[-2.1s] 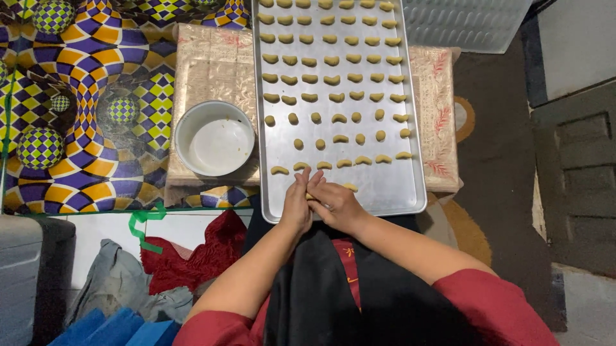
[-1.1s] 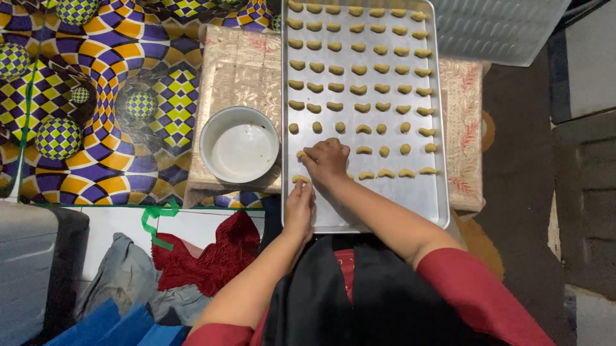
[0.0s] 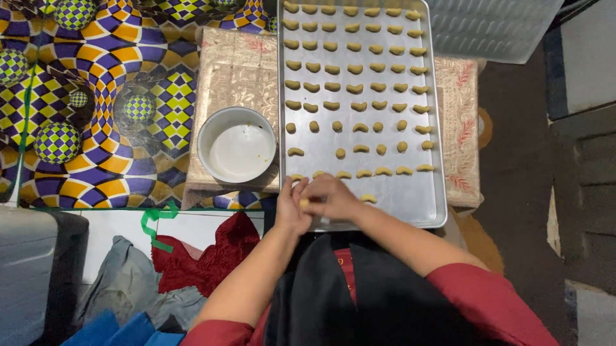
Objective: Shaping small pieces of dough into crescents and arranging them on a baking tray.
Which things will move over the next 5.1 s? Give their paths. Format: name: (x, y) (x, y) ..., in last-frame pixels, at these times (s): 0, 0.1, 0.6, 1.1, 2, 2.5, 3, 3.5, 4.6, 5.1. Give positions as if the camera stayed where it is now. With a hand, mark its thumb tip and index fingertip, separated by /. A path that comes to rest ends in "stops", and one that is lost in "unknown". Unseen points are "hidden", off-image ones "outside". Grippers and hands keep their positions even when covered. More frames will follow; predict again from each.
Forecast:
left hand: (288, 178)/(305, 178) (293, 177)/(314, 178) (288, 180)/(325, 175) (296, 207)/(314, 170) (278, 174)/(320, 182) (285, 181)/(336, 184) (292, 184)/(334, 181) (289, 180)/(318, 171) (283, 188)/(335, 184) (285, 185)/(337, 185)
right hand: (303, 208)/(306, 195) (299, 215)/(300, 200) (304, 201)/(318, 156) (295, 233)/(314, 173) (308, 213)/(323, 168) (310, 209)/(328, 161) (309, 210)/(321, 162) (294, 238)/(307, 178) (311, 205)/(329, 163) (309, 212)/(325, 165)

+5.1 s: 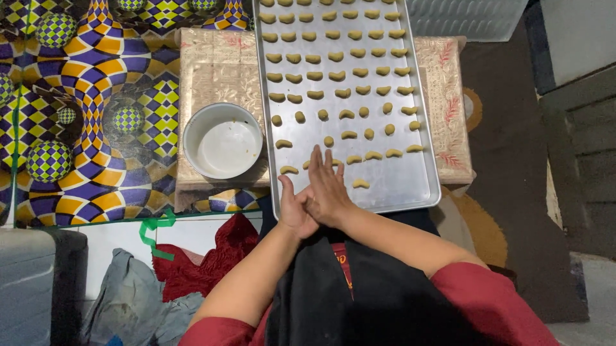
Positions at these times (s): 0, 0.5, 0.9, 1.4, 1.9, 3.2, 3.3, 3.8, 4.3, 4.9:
small yellow dough piece: hidden hidden hidden hidden hidden hidden hidden (308, 198) (310, 190) (313, 179)
left hand: (273, 177)/(327, 174) (282, 176)/(330, 174) (286, 177)/(326, 172) (274, 177)/(305, 166) (273, 179)/(313, 167) (280, 178)/(329, 171) (280, 180)/(326, 176) (262, 177)/(305, 165) (308, 171)/(313, 170) (292, 172)/(285, 170)
right hand: (299, 201)/(313, 153) (295, 216)/(304, 162) (302, 202)/(312, 155) (294, 228)/(304, 167) (294, 233)/(305, 169) (300, 199)/(315, 149) (293, 215)/(305, 158) (305, 212)/(305, 188) (314, 204)/(315, 204) (316, 180)/(316, 174)

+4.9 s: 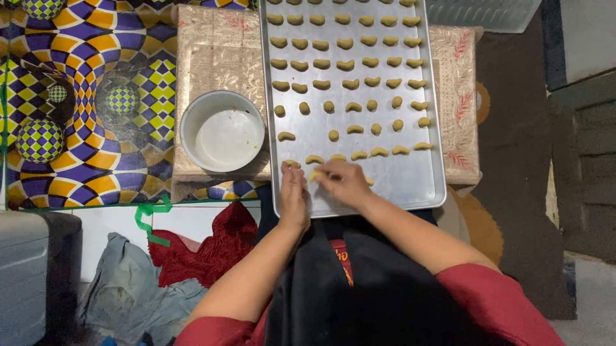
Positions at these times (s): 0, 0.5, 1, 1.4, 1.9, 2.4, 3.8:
small yellow dough piece: (315, 176) (309, 133) stops
small yellow dough piece: (333, 136) (321, 154) (309, 174) (299, 190) hidden hidden hidden
left hand: (293, 168)/(285, 164) (299, 167)/(287, 163) (300, 170)/(290, 164) (277, 165)/(303, 166) (258, 166)/(295, 170) (275, 171)/(318, 164) (265, 166)/(315, 162)
right hand: (317, 176)/(318, 170) (310, 135)/(312, 130) (325, 144)/(327, 130) (295, 197)/(301, 180) (287, 191)/(291, 155) (294, 192)/(308, 139) (291, 210)/(300, 158)

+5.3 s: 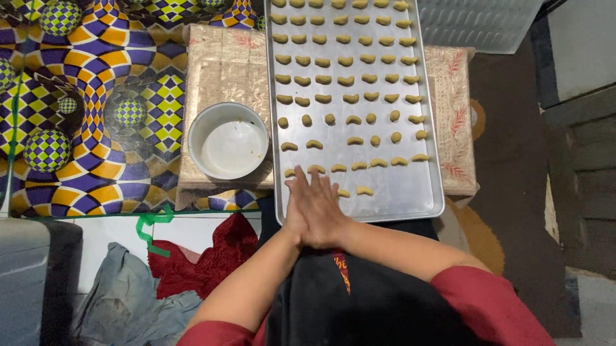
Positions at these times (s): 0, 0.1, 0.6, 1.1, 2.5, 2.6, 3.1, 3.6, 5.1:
left hand: (280, 175)/(313, 162) (277, 179)/(317, 170) (271, 176)/(318, 165) (273, 179)/(324, 172) (275, 181)/(328, 176) (279, 178)/(325, 173) (279, 179)/(327, 174) (285, 178)/(323, 171) (282, 178)/(328, 171)
right hand: (289, 233)/(301, 169) (293, 226)/(305, 169) (299, 225)/(309, 169) (300, 214)/(313, 162) (306, 205)/(315, 159) (301, 204)/(312, 159) (303, 203)/(311, 161) (293, 229)/(301, 172) (301, 204)/(314, 155)

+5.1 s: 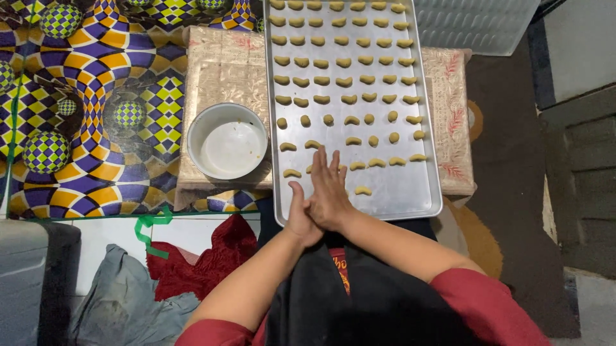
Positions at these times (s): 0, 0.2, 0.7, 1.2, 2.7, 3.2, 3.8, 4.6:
small yellow dough piece: hidden hidden hidden hidden (341, 196) (350, 203) (342, 201) (331, 150)
left hand: (281, 177)/(326, 171) (276, 176)/(317, 169) (272, 175)/(311, 159) (274, 184)/(310, 167) (303, 170)/(321, 167) (345, 173)/(340, 177) (326, 173)/(330, 176) (299, 180)/(295, 177)
right hand: (300, 204)/(313, 156) (291, 242)/(293, 182) (297, 212)/(306, 163) (301, 211)/(316, 155) (337, 203)/(332, 191) (343, 206)/(343, 201) (339, 202)/(335, 196) (329, 153)/(330, 147)

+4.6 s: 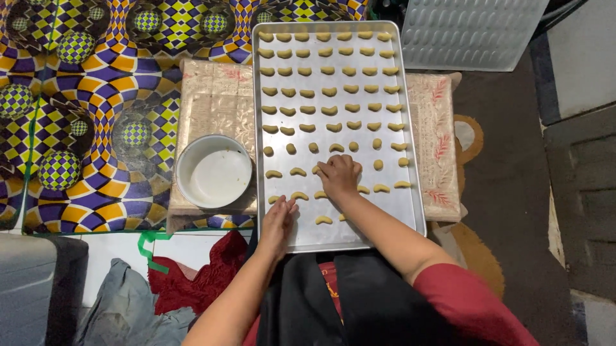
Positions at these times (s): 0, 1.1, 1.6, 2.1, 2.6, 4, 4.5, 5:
left hand: (283, 201)/(283, 197) (310, 182)/(313, 166) (302, 178)/(289, 158) (282, 191)/(274, 179) (279, 197)/(272, 184) (321, 181)/(350, 197) (318, 187)/(354, 196) (314, 184)/(351, 194)
right hand: (317, 173)/(318, 167) (319, 176)/(323, 170) (336, 170)/(335, 164) (335, 170)/(334, 163) (375, 163)/(376, 153) (332, 217)/(357, 171) (325, 229)/(348, 176) (319, 240)/(341, 189)

